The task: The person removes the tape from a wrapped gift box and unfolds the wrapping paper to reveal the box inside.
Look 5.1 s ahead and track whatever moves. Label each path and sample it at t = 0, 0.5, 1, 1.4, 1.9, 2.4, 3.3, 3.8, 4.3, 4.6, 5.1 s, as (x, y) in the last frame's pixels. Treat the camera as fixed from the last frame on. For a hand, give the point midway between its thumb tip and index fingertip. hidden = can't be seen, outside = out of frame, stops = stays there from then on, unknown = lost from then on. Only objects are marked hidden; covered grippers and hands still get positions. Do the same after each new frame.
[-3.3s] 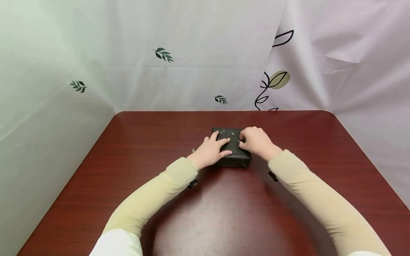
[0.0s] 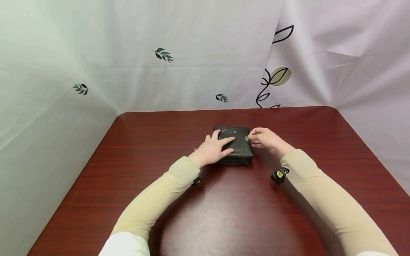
piece of clear tape: (247, 139) (249, 139) (252, 139) (254, 138) (254, 137) (254, 137) (256, 138) (265, 141) (267, 148) stops
left hand: (232, 144) (232, 144) (232, 145) (232, 144) (232, 144) (234, 139) (239, 138) (239, 138) (238, 140) (238, 140) (227, 142)
right hand: (247, 138) (249, 138) (254, 137) (258, 134) (258, 133) (258, 134) (261, 135) (270, 137) (273, 133) (257, 142) (251, 143)

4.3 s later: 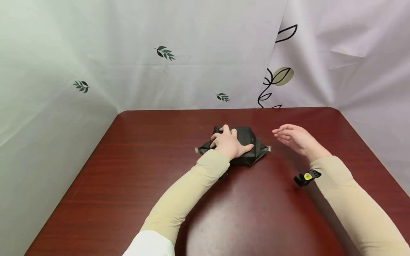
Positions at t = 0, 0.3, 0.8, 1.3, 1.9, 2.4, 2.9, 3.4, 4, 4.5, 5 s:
left hand: (240, 140) (240, 141) (228, 142) (219, 144) (218, 140) (216, 138) (217, 135) (217, 135) (217, 135) (215, 129) (215, 127)
right hand: (275, 134) (258, 142) (252, 143) (249, 143) (249, 138) (247, 134) (248, 132) (247, 133) (247, 130) (249, 125) (255, 128)

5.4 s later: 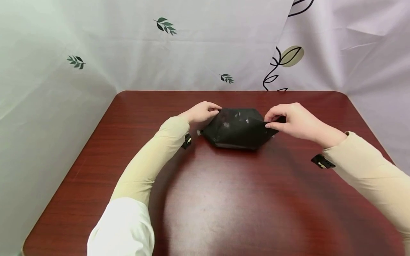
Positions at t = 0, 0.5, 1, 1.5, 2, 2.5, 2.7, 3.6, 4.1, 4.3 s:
black wrapping paper: (238, 129) (236, 138) (235, 151) (236, 154) (237, 155) (237, 154) (237, 154) (236, 151) (237, 149) hidden
left hand: (218, 110) (218, 113) (218, 113) (218, 113) (218, 113) (218, 113) (218, 113) (217, 108) (210, 98) unknown
right hand: (265, 126) (264, 158) (260, 190) (262, 200) (259, 203) (254, 132) (256, 123) (258, 100) (261, 87) unknown

